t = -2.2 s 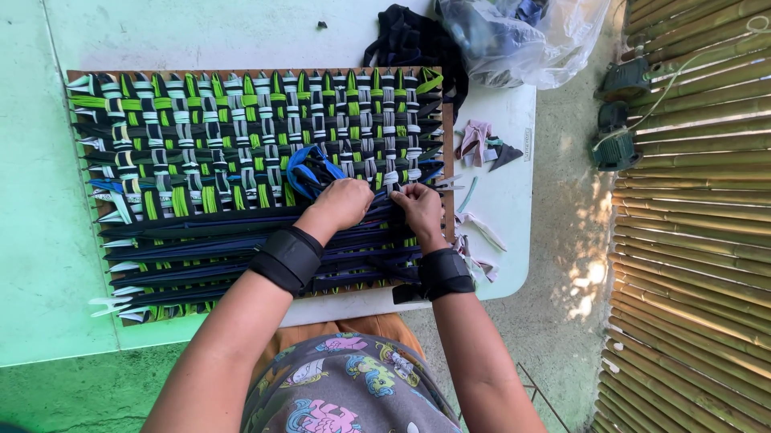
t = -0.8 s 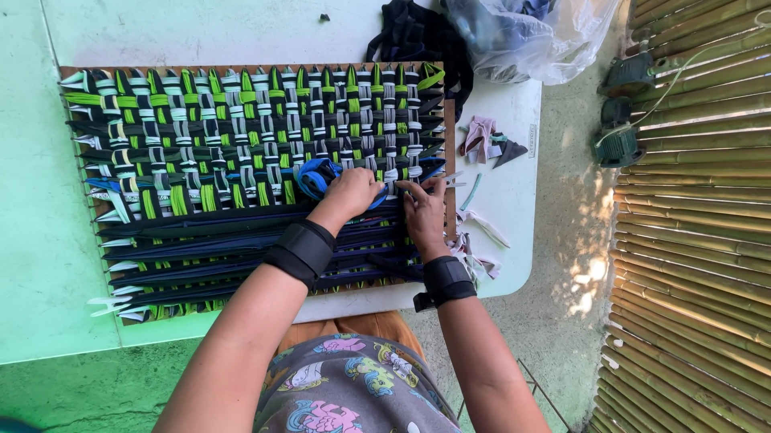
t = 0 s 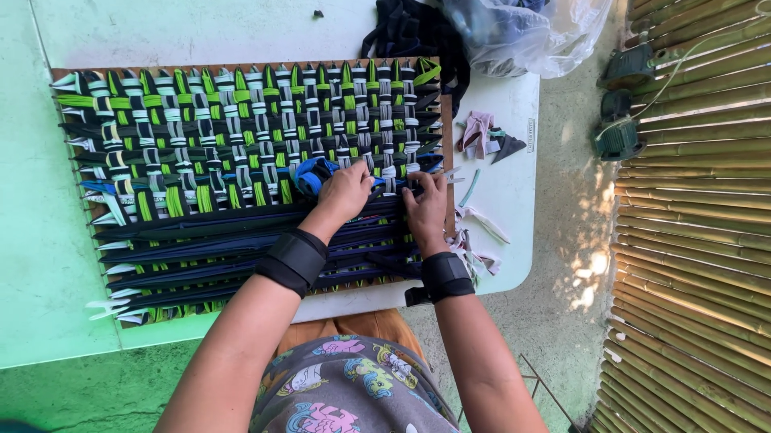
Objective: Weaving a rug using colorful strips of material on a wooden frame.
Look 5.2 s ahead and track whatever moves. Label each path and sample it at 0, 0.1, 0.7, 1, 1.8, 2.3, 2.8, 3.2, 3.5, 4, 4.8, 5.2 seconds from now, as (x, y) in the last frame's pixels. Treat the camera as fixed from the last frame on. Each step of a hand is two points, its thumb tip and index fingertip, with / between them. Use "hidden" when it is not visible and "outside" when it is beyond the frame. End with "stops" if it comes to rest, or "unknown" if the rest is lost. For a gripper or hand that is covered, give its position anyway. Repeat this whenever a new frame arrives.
blue and navy fabric strips: (318, 178) (319, 179) (330, 177) (329, 182) (251, 187) (257, 189) (239, 200) (247, 218) (267, 226) (401, 213) (390, 226) (395, 228)
left hand: (371, 178)/(362, 181) (370, 179)/(362, 180) (368, 195)/(357, 193) (333, 188)/(326, 186) (108, 202)/(99, 174) (94, 197)/(97, 198) (122, 207)/(110, 207) (125, 215)/(131, 212) (310, 230)/(324, 188) (365, 214)/(380, 199) (368, 192)/(359, 192) (371, 203)/(362, 198)
right hand: (404, 190)/(412, 177) (404, 191)/(411, 177) (405, 192)/(416, 172) (408, 190)/(422, 176) (407, 186)/(424, 179) (411, 189)/(427, 179) (288, 180)/(291, 170) (142, 222)/(166, 226) (170, 233)/(191, 235) (412, 174)/(404, 189) (377, 190)/(381, 186) (381, 202)/(385, 205)

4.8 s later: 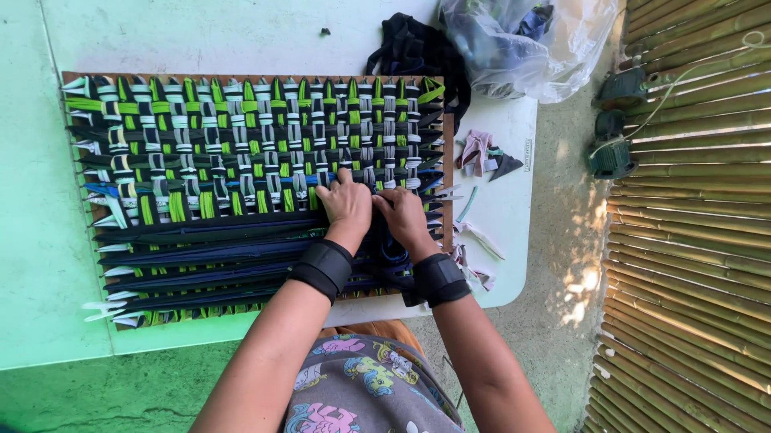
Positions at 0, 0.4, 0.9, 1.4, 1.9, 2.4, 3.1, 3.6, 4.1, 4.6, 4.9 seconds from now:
blue and navy fabric strips: (388, 235) (392, 237) (391, 236) (397, 233) (347, 194) (264, 189) (280, 193) (306, 178) (303, 183) (312, 182) (309, 187)
left hand: (366, 200)/(358, 200) (370, 211)/(360, 206) (369, 219)/(369, 215) (369, 206)/(363, 204) (318, 183)/(321, 183) (140, 171)/(142, 172) (235, 174)/(231, 161) (358, 204)/(357, 205) (347, 211)/(349, 219) (371, 214)/(356, 189) (360, 212)/(349, 202)
right hand: (376, 199)/(379, 195) (379, 211)/(383, 214) (375, 195)/(378, 197) (380, 203)/(383, 201) (383, 195)/(394, 194) (394, 178)/(406, 189) (383, 202)/(392, 195) (378, 205)/(380, 201) (377, 203)/(382, 206) (384, 205)/(388, 209) (387, 203)/(399, 198)

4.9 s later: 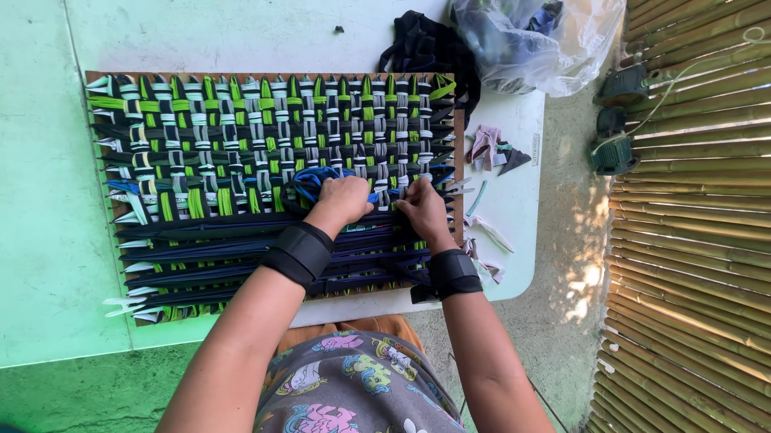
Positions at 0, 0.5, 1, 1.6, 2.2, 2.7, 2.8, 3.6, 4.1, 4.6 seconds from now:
blue and navy fabric strips: (320, 184) (335, 187) (329, 187) (288, 191) (265, 200) (270, 206) (271, 207) (389, 215) (385, 215) (385, 227)
left hand: (371, 209)/(360, 199) (353, 197)/(348, 195) (364, 213)/(353, 205) (221, 187)/(234, 161) (115, 207)/(116, 209) (152, 204)/(156, 203) (151, 208)/(156, 205) (369, 254)/(389, 248) (357, 207)/(348, 206) (352, 202)/(346, 201)
right hand: (398, 200)/(410, 196) (402, 200)/(412, 191) (397, 204)/(415, 192) (402, 204)/(416, 198) (410, 199)/(424, 195) (239, 199)/(244, 183) (196, 207)/(202, 194) (385, 181)/(387, 189) (393, 190)/(397, 190) (364, 208)/(368, 201)

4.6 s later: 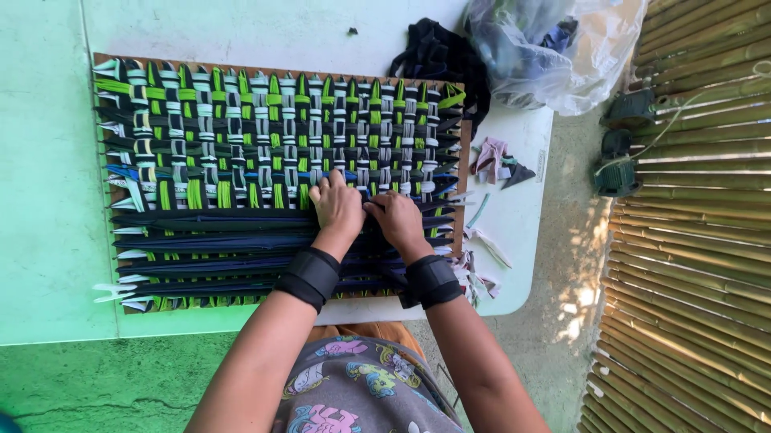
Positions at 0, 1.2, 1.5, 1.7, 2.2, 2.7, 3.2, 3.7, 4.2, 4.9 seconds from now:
blue and navy fabric strips: (385, 226) (391, 225) (391, 218) (368, 199) (380, 208) (384, 212) (371, 204) (369, 205) (363, 203) (274, 185)
left hand: (354, 199)/(348, 198) (362, 207)/(357, 200) (347, 191)/(345, 191) (324, 176)/(329, 181) (337, 195)/(334, 187) (372, 210)/(365, 203) (345, 188)/(355, 188) (341, 180)/(342, 178) (337, 180)/(327, 173) (177, 155)/(153, 151)
right hand: (366, 205)/(370, 199) (374, 200)/(376, 198) (381, 201)/(384, 189) (382, 197)/(389, 192) (386, 183)/(392, 190) (395, 175)/(384, 189) (394, 174)/(383, 189) (395, 175)/(383, 189) (394, 175)/(383, 188) (388, 179)/(385, 189)

